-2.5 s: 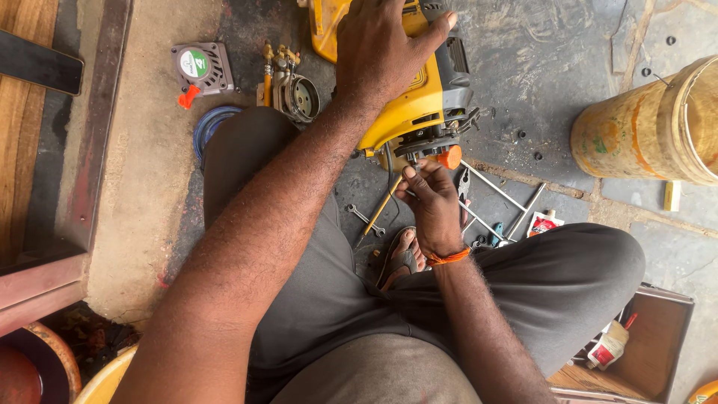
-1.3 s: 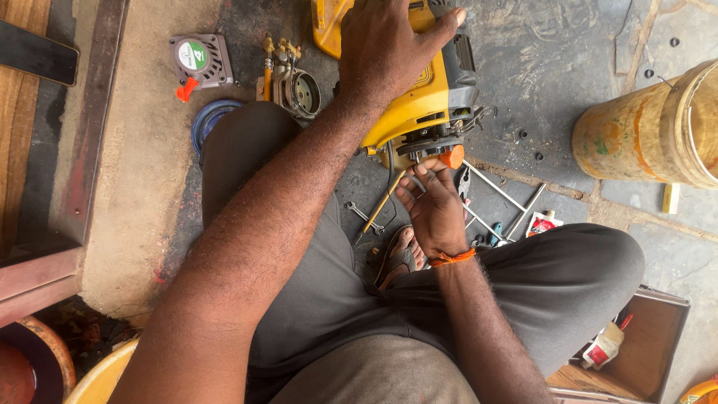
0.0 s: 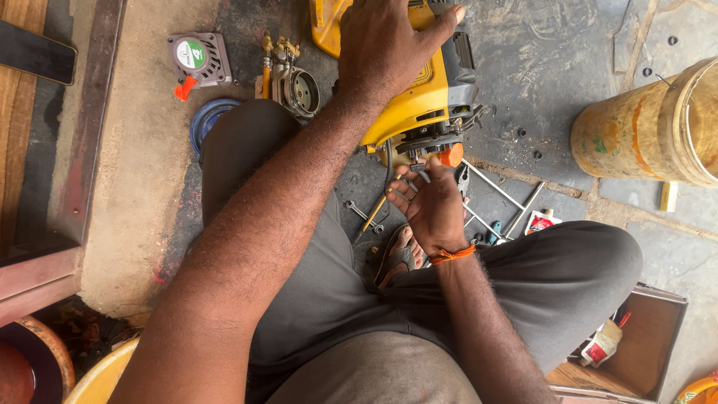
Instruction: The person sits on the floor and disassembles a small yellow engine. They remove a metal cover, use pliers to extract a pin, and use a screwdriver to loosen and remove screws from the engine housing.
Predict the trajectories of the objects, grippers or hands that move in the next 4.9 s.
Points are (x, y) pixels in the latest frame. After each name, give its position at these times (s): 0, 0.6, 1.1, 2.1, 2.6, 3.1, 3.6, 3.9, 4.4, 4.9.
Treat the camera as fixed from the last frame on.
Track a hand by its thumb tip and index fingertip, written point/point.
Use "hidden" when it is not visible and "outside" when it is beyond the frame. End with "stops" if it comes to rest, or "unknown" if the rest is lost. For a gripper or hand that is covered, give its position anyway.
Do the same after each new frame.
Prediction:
small round metal part with pin: (418, 167) (455, 180) (465, 210) (460, 247) (448, 257) (442, 255) (447, 258) (447, 258) (450, 260) (453, 263)
left hand: (460, 17)/outside (506, 48)/(460, 28) (519, 94)/(477, 72) (504, 144)/(462, 120) (486, 155)/(446, 134) (480, 156)/(440, 139) (481, 159)/(443, 142) (481, 160)/(442, 144) (487, 169)/(451, 150) (490, 166)/(452, 152)
right hand: (432, 163)/(415, 166) (465, 177)/(440, 177) (480, 208)/(469, 207) (472, 245)/(444, 249) (447, 256)/(439, 251) (452, 252)/(434, 251) (460, 258)/(433, 259) (462, 253)/(441, 255) (462, 259)/(437, 262) (463, 260)/(442, 259)

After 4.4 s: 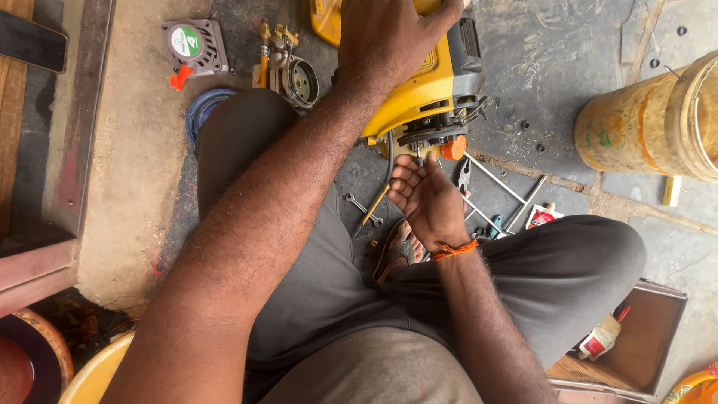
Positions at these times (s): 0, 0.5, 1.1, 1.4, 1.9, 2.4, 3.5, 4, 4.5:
small round metal part with pin: (421, 159) (423, 160) (425, 163) (432, 162) (428, 167) (424, 168) (469, 192) (477, 212) (479, 188)
left hand: (462, 5)/outside (467, 4)/outside (476, 3)/outside (478, 4)/outside (477, 15)/outside (471, 17)/(421, 2) (460, 29)/outside (483, 217)/(491, 199) (472, 195)/(479, 171)
right hand: (436, 157)/(405, 164) (436, 154)/(411, 158) (447, 155)/(418, 163) (447, 155)/(430, 159) (449, 161)/(418, 170) (445, 164)/(415, 169) (476, 197)/(466, 188) (519, 246)/(546, 218) (476, 216)/(474, 222)

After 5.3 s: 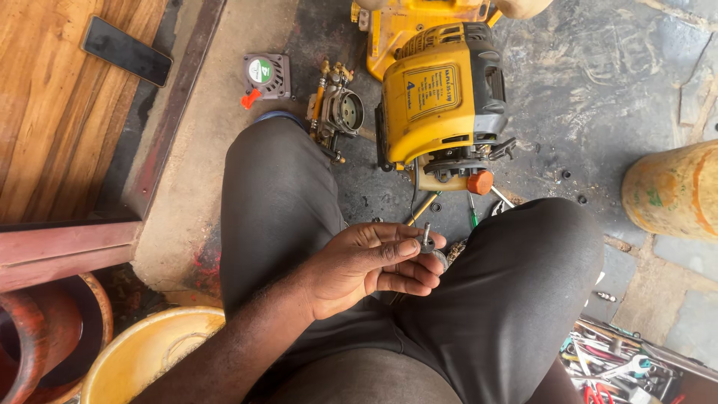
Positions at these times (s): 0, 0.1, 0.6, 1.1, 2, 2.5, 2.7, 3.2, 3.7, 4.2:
small round metal part with pin: (427, 245) (446, 236) (474, 231) (502, 239) (535, 212) (541, 218) (529, 213) (531, 225) (544, 248) (544, 256)
pliers with pink handles: hidden hidden hidden (678, 249) (552, 277) (542, 280) (536, 277) (664, 302) (665, 318) (668, 348)
left hand: (412, 243)/(439, 242) (429, 235)/(455, 234) (469, 239)/(474, 221) (498, 250)/(510, 228) (536, 222)/(544, 210) (538, 226)/(546, 217) (528, 219)/(530, 213) (530, 239)/(527, 222) (543, 259)/(539, 240) (545, 268)/(542, 247)
right hand: (491, 258)/(495, 266) (501, 258)/(504, 266) (504, 246)/(509, 253) (665, 243)/(644, 247) (554, 303)/(538, 269) (583, 304)/(526, 273) (567, 304)/(526, 275) (612, 275)/(615, 274) (597, 302)/(600, 298) (646, 317)/(641, 307)

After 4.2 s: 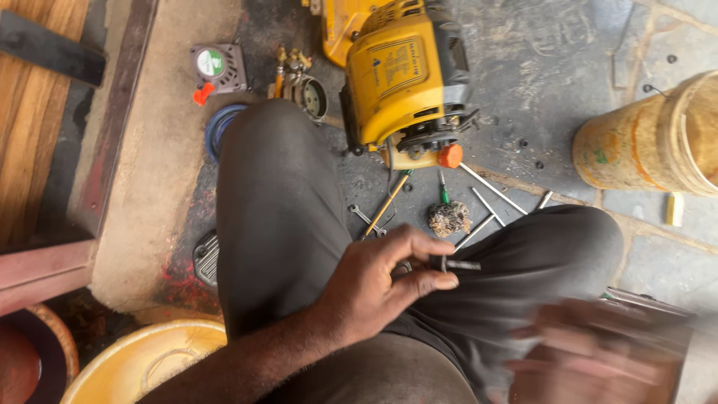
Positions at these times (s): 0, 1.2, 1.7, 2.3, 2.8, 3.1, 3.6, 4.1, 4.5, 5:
small round metal part with pin: (444, 264) (403, 273) (408, 227) hidden hidden hidden hidden hidden (360, 4) (355, 3)
pliers with pink handles: (617, 353) (576, 310) (574, 252) (460, 176) (417, 148) (404, 139) (408, 125) (626, 65) outside outside
left hand: (446, 281)/(441, 250) (416, 298)/(408, 259) (416, 229)/(424, 238) (408, 212)/(399, 214) (354, 199)/(344, 201) (331, 207)/(320, 209) (342, 176)/(333, 182) (205, 11)/(199, 13) (377, 9)/outside (351, 6)/(376, 12)
right hand: (585, 333)/(577, 317) (506, 317)/(505, 327) (556, 282)/(549, 265) (554, 216)/(564, 210) (404, 151)/(407, 136) (393, 153)/(398, 135) (401, 146)/(411, 129) (599, 113)/(596, 96) (403, 37)/outside (347, 37)/(371, 0)

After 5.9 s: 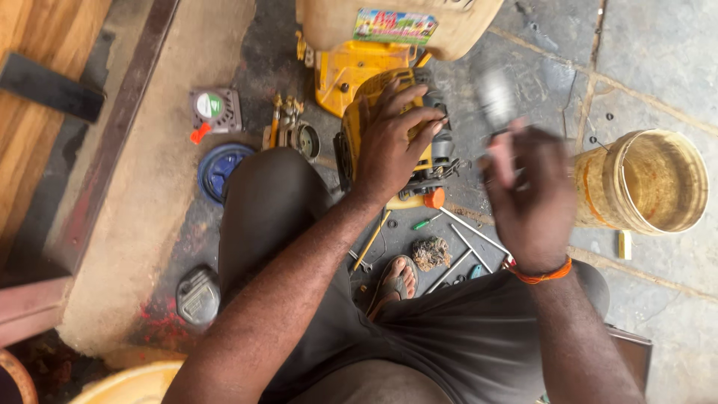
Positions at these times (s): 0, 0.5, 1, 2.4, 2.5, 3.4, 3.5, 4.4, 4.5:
small round metal part with pin: (442, 121) (445, 130) (450, 138) (469, 151) (469, 150) (475, 148) (477, 150) (444, 174) (448, 180)
pliers with pink handles: (501, 129) (528, 127) (552, 168) (549, 156) (533, 166) (548, 178) (528, 182) (465, 241) (451, 268)
left hand: (439, 128)/(438, 120) (441, 137)/(438, 130) (445, 145)/(444, 138) (465, 159)/(466, 150) (466, 155)/(467, 148) (474, 154)/(472, 147) (471, 157)/(472, 149) (429, 176)/(434, 180) (431, 179)/(434, 182)
right hand: (486, 163)/(509, 137) (512, 165)/(541, 156) (553, 189)/(533, 182) (538, 193)/(577, 143) (517, 207)/(547, 149) (503, 202)/(524, 145) (521, 198)/(548, 151) (453, 240)/(465, 238) (456, 235)/(467, 236)

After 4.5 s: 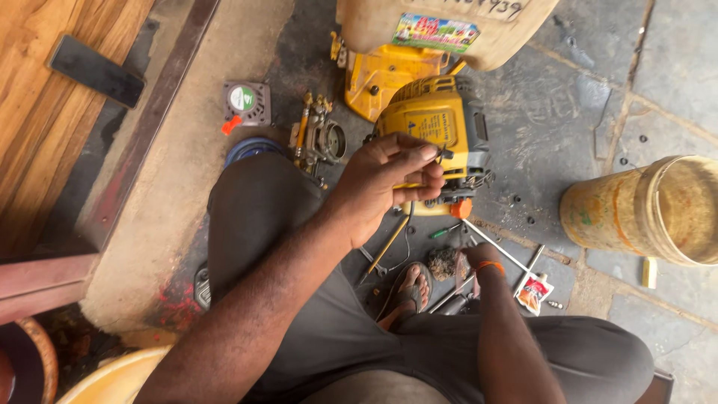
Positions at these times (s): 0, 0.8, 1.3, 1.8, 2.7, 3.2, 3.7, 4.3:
small round metal part with pin: (444, 154) (496, 281) (457, 358) (409, 348) hidden hidden hidden hidden
left hand: (425, 151)/(429, 157) (490, 298)/(488, 277) (451, 373)/(454, 361) (384, 350)/(398, 336) (189, 249)/(204, 255) (234, 242)/(235, 249) (180, 185)/(204, 189) (291, 234)/(252, 185)
right hand: (459, 234)/(470, 237) (495, 290)/(505, 277) (473, 355)/(459, 362) (679, 398)/(648, 363) (449, 226)/(451, 211) (512, 279)/(529, 270) (466, 256)/(473, 246) (454, 267)/(459, 268)

